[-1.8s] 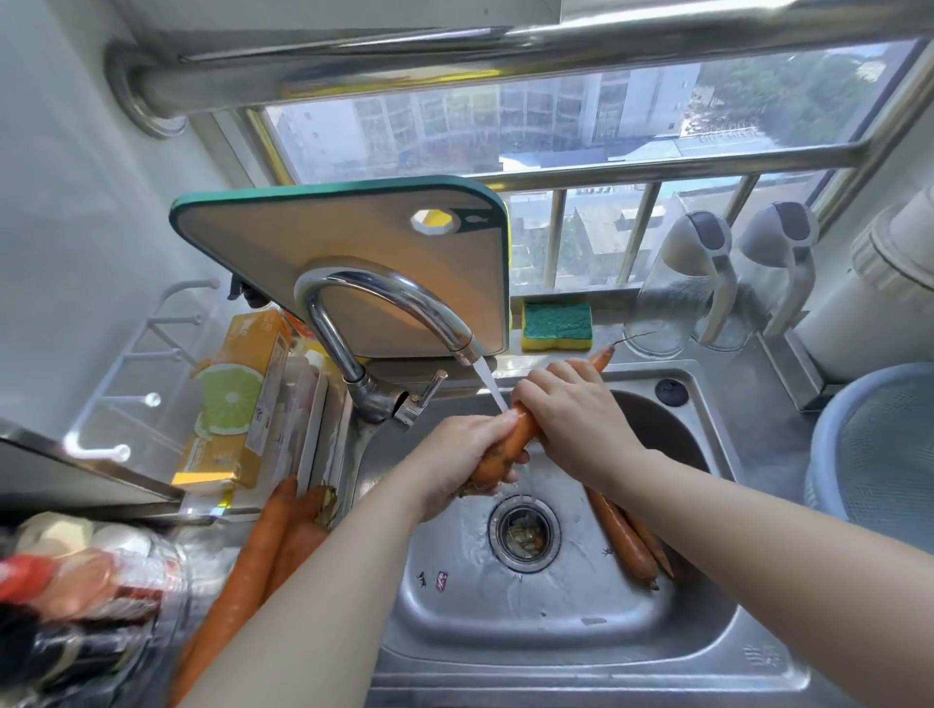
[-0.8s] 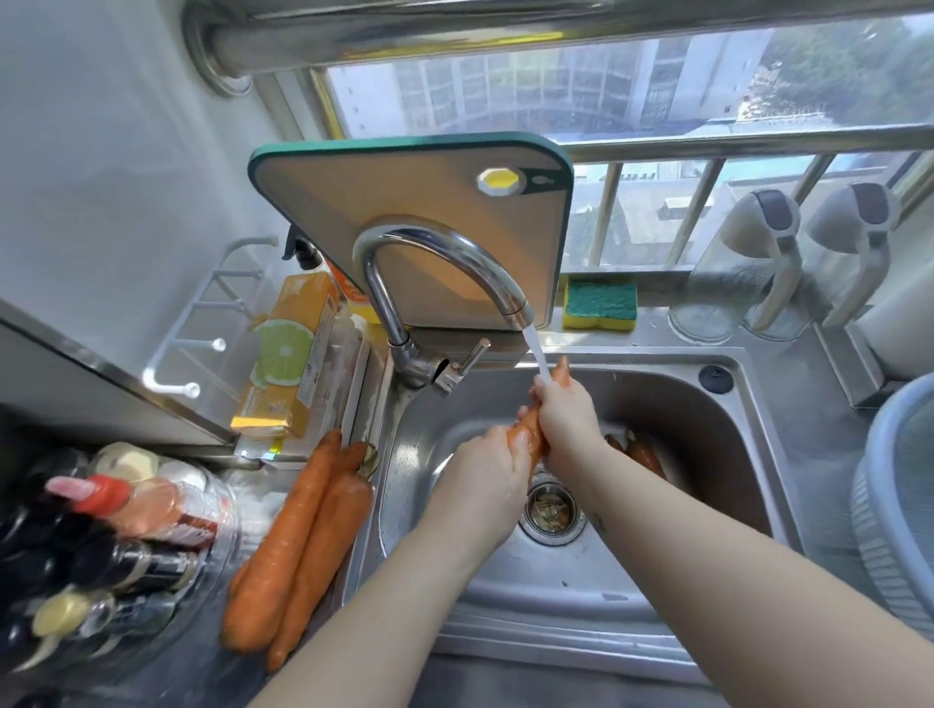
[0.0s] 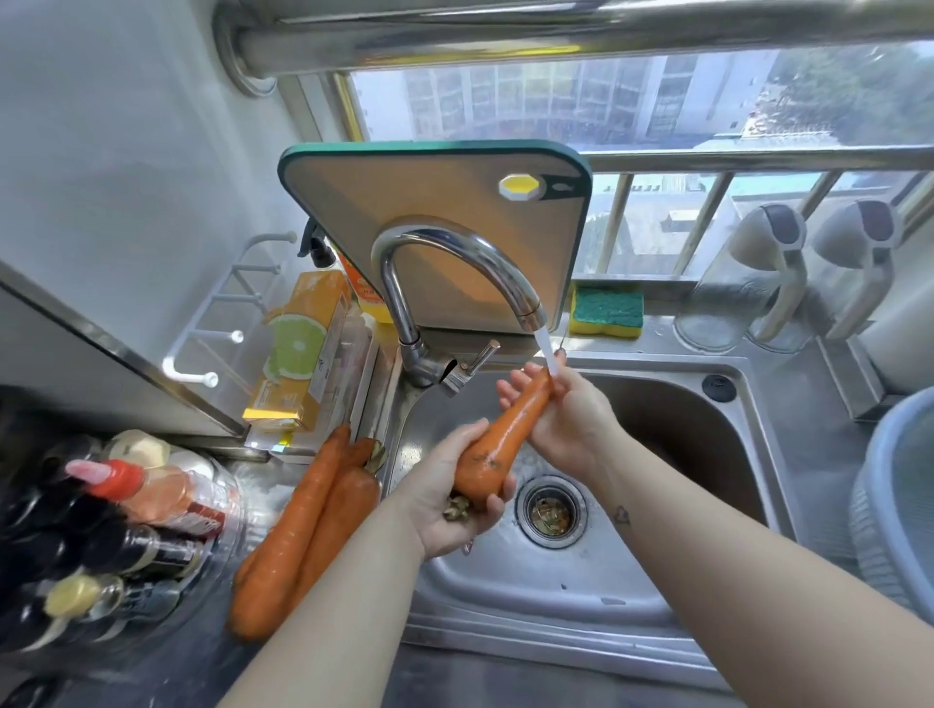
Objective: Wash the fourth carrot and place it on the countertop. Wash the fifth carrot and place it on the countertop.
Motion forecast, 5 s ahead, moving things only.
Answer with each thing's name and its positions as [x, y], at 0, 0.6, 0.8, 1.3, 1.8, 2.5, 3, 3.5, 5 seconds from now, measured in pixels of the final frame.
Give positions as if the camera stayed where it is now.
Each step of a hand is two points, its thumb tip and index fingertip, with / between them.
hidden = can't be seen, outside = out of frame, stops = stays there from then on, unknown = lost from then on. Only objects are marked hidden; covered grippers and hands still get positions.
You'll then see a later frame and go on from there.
orange carrot with dark blemishes: [506, 431] [598, 374] [628, 368] [535, 503] [314, 500] [269, 495] [254, 514] stops
long slender orange carrot: [652, 499] [652, 499] [652, 499] [652, 499] [652, 499] [652, 499] [652, 499] [638, 494] [633, 452]
left hand: [498, 422]/[516, 454] [542, 358]/[564, 367] [594, 385]/[581, 366] [509, 534]/[497, 504] [281, 567]/[278, 512] [234, 553]/[211, 509] [360, 471]/[365, 439] [562, 518]/[561, 503] [572, 403]/[578, 403]
right hand: [544, 361]/[520, 366] [630, 337]/[629, 344] [648, 321]/[660, 336] [558, 499]/[553, 499] [348, 465]/[345, 470] [297, 439]/[306, 462] [396, 446]/[399, 461] [655, 528]/[654, 507] [602, 463]/[605, 484]

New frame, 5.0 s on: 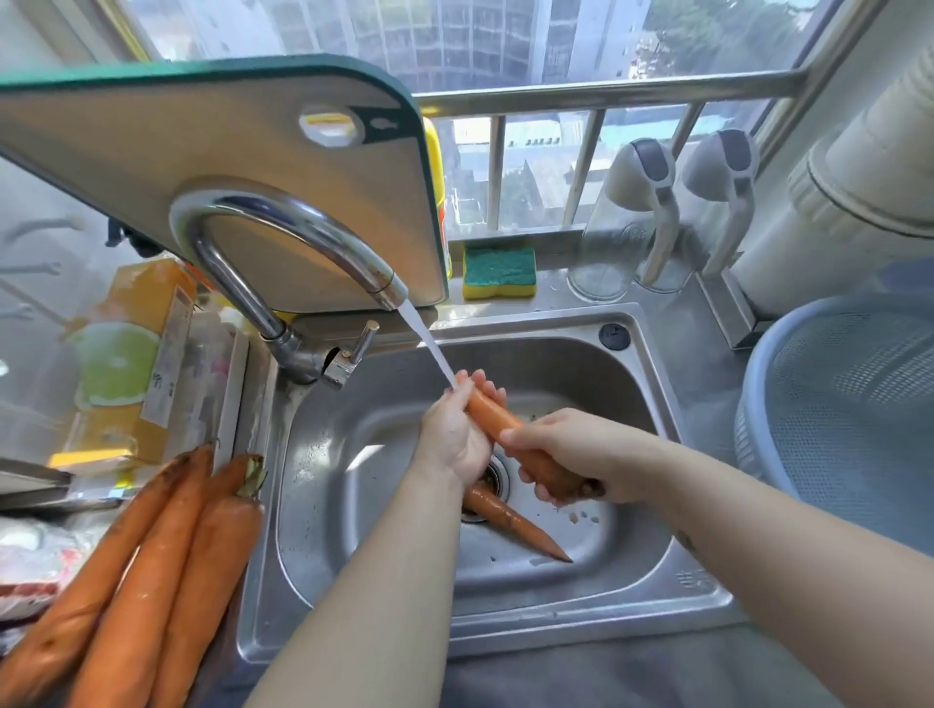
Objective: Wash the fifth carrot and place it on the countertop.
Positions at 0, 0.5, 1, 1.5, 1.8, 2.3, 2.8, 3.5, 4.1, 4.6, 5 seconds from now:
long slender orange carrot: [514, 435] [494, 416] [481, 420] [473, 406] [457, 413] [449, 427] [446, 429] [441, 422] [449, 433] [448, 454] [437, 474]
left hand: [470, 376]/[476, 376] [440, 363]/[450, 366] [431, 388]/[420, 377] [427, 395]/[431, 442] [424, 404]/[440, 446] [414, 446]/[423, 409] [428, 419]/[445, 451] [416, 406]/[455, 443] [465, 439]/[463, 438] [450, 474]/[425, 467] [433, 420]/[463, 463]
right hand: [502, 440]/[508, 460] [494, 436]/[514, 448] [492, 422]/[491, 413] [488, 341]/[501, 348] [445, 375]/[467, 371] [442, 359]/[436, 379] [427, 416]/[462, 382] [420, 413]/[440, 368] [434, 430]/[440, 365] [441, 382]/[437, 403] [455, 361]/[419, 375]

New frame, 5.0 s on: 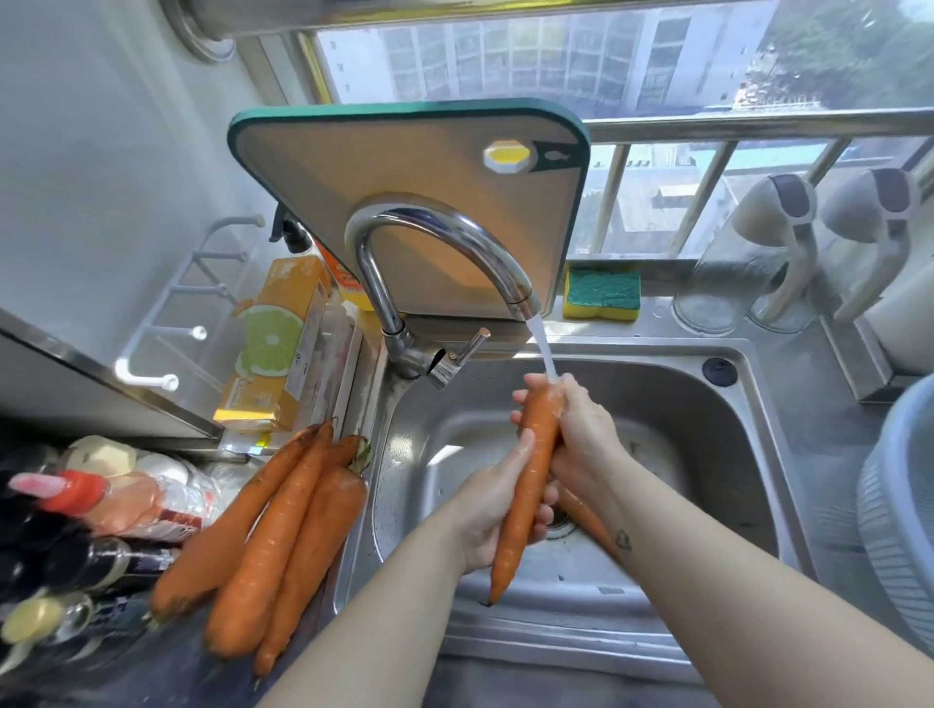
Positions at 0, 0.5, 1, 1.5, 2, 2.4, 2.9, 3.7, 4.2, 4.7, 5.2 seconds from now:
long slender orange carrot: [528, 482] [543, 462] [515, 481] [502, 482] [540, 456] [507, 492] [547, 488] [539, 427] [532, 444] [533, 438] [525, 449]
left hand: [536, 429]/[561, 474] [551, 461]/[527, 463] [520, 406]/[551, 459] [514, 414]/[535, 471] [552, 451]/[528, 448] [518, 415]/[548, 461] [565, 439]/[585, 435] [556, 370]/[572, 402] [554, 403]/[576, 404] [562, 398]/[581, 401] [531, 388]/[561, 420]
right hand: [557, 375]/[523, 384] [536, 396]/[550, 403] [520, 412]/[523, 406] [546, 402]/[523, 392] [543, 383]/[548, 393] [536, 391]/[525, 394] [572, 365]/[539, 383] [563, 351]/[552, 341] [556, 355]/[547, 351] [559, 352]/[551, 344] [556, 369]/[541, 357]

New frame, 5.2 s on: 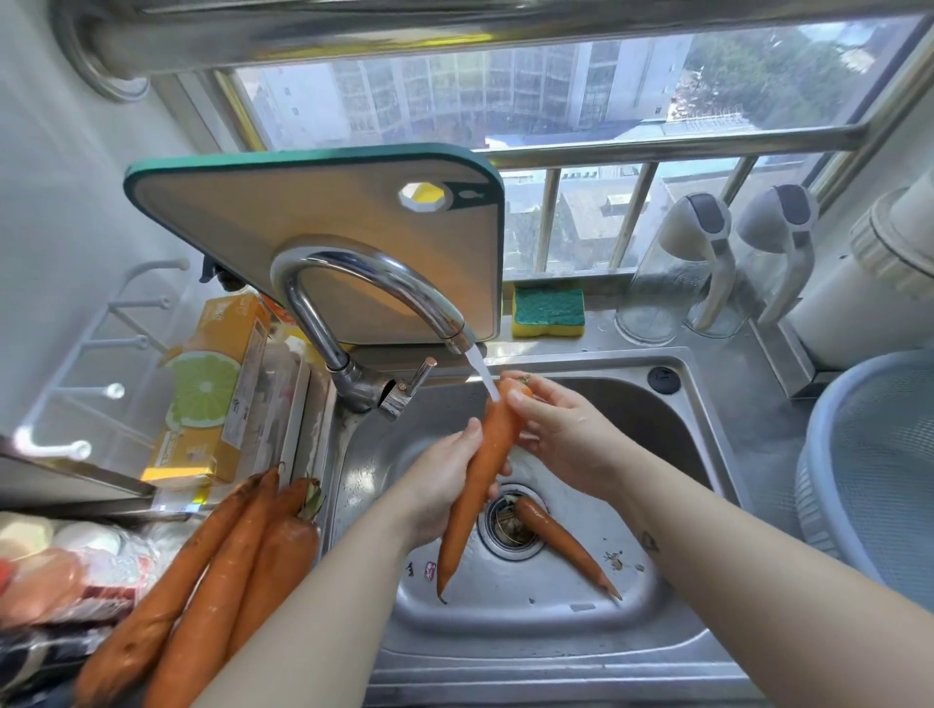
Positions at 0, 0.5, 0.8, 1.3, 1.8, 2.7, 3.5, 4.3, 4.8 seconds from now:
long slender orange carrot: [479, 479] [483, 511] [477, 487] [479, 469] [481, 463] [477, 464] [496, 447] [481, 481] [528, 435]
left hand: [480, 416]/[512, 445] [495, 449]/[507, 476] [489, 462]/[489, 467] [501, 463]/[489, 443] [497, 464]/[470, 433] [495, 470]/[473, 426] [516, 450]/[496, 418] [512, 394]/[526, 442] [533, 441]/[511, 464]
right hand: [502, 395]/[489, 383] [473, 414]/[485, 416] [475, 401]/[476, 414] [462, 438]/[481, 399] [467, 429]/[477, 407] [480, 416]/[471, 423] [502, 396]/[492, 417] [504, 371]/[499, 392] [559, 365]/[564, 373]

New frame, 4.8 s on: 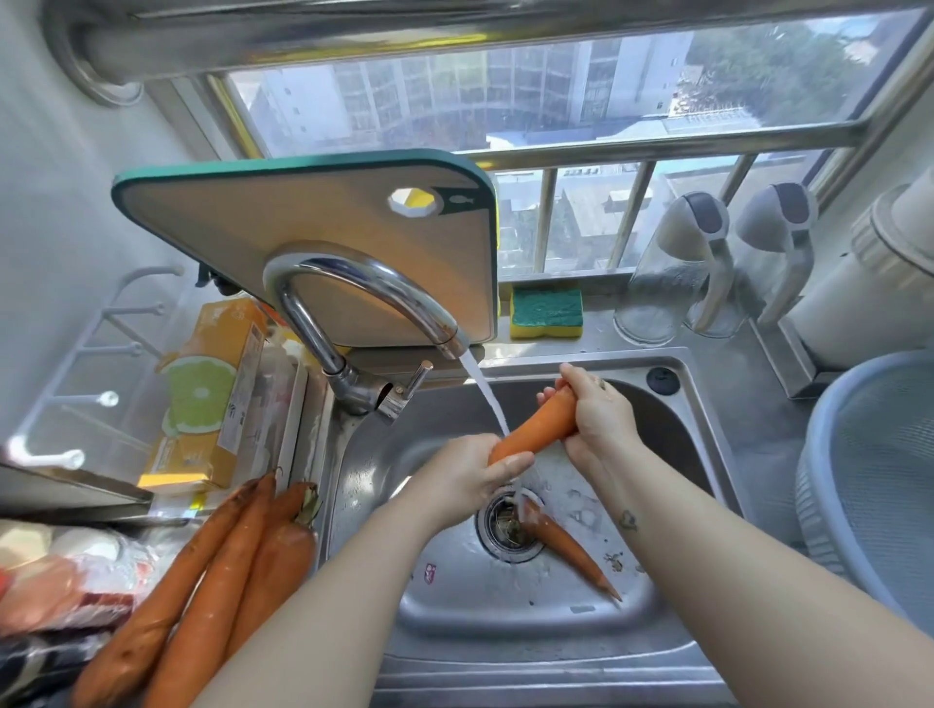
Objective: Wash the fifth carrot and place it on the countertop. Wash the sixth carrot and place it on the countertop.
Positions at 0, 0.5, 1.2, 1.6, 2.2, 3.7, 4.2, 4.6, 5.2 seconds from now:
long slender orange carrot: [525, 438] [564, 396] [500, 432] [453, 464] [432, 517] [226, 705] outside outside [295, 688]
left hand: [529, 445]/[508, 468] [496, 387]/[502, 402] [415, 448]/[423, 440] [437, 441]/[481, 467] [470, 490]/[454, 469] [326, 682]/[319, 619] [323, 685]/[306, 616] [329, 684]/[313, 617] [456, 598]/[466, 572]
right hand: [556, 367]/[561, 376] [611, 346]/[622, 336] [515, 409]/[530, 377] [456, 399]/[468, 406] [474, 425]/[471, 445] [334, 609]/[341, 570] [320, 624]/[322, 585] [335, 610]/[334, 580] [570, 549]/[570, 541]

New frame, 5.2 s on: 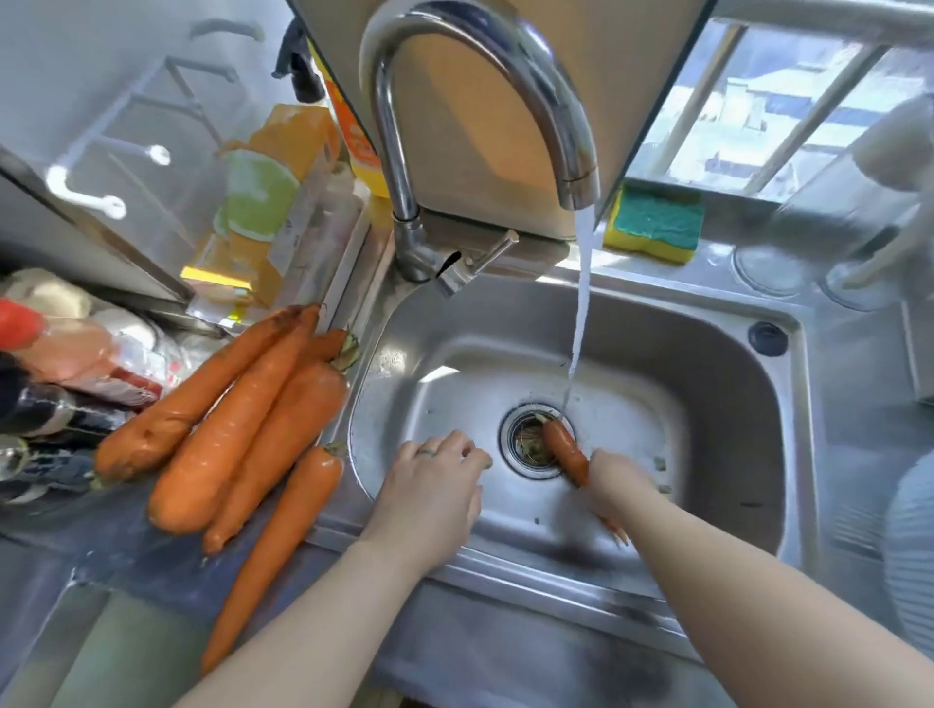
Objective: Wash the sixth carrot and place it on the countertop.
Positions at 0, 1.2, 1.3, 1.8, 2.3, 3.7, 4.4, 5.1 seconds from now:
small tapered orange carrot: [578, 470] [613, 384] [615, 381] [598, 374] [611, 374] [591, 367] [597, 365] [566, 348]
left hand: [473, 488]/[489, 468] [586, 309]/[596, 318] [586, 300]/[595, 316] [584, 318]/[576, 331] [572, 300]/[593, 316] [543, 262]/[545, 262] [558, 287]/[571, 291] [523, 308]/[528, 342]
right hand: [593, 482]/[594, 475] [584, 406]/[625, 422] [576, 407]/[617, 422] [615, 398]/[621, 390] [588, 371]/[603, 418] [563, 304]/[547, 356] [575, 284]/[574, 375] [574, 331]/[598, 357]

